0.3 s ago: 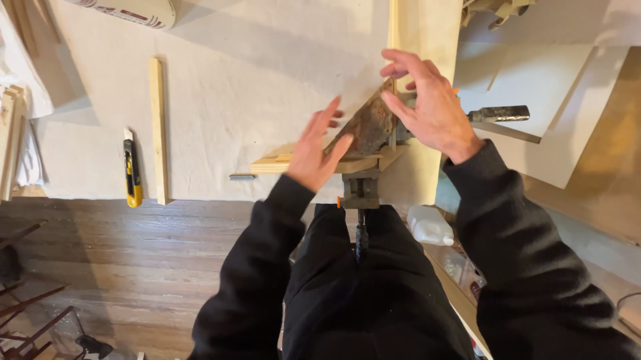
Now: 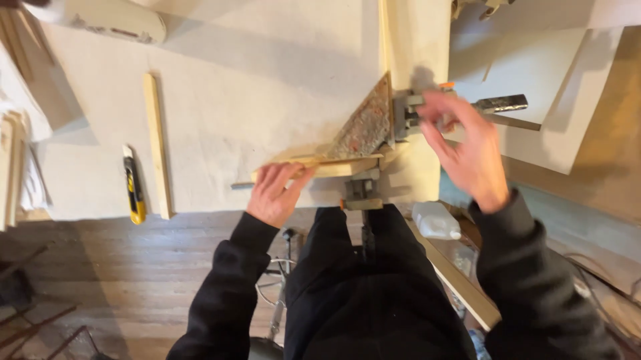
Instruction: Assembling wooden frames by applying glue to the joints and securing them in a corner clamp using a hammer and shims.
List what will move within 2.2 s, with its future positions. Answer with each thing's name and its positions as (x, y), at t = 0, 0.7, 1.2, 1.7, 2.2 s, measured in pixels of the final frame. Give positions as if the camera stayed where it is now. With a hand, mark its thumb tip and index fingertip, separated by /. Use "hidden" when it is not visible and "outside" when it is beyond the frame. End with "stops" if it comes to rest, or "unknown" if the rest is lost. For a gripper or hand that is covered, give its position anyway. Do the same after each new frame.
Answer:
short mitered wooden frame piece: (317, 168) (347, 158) (343, 154) (346, 155) (351, 156)
left hand: (295, 183)/(307, 167) (341, 176)/(360, 165) (347, 172)/(365, 165) (352, 168)/(368, 164) (353, 170)/(371, 165)
right hand: (419, 128)/(421, 97) (364, 249)/(384, 229) (349, 244)/(371, 234) (372, 232)/(354, 231) (351, 251)/(365, 242)

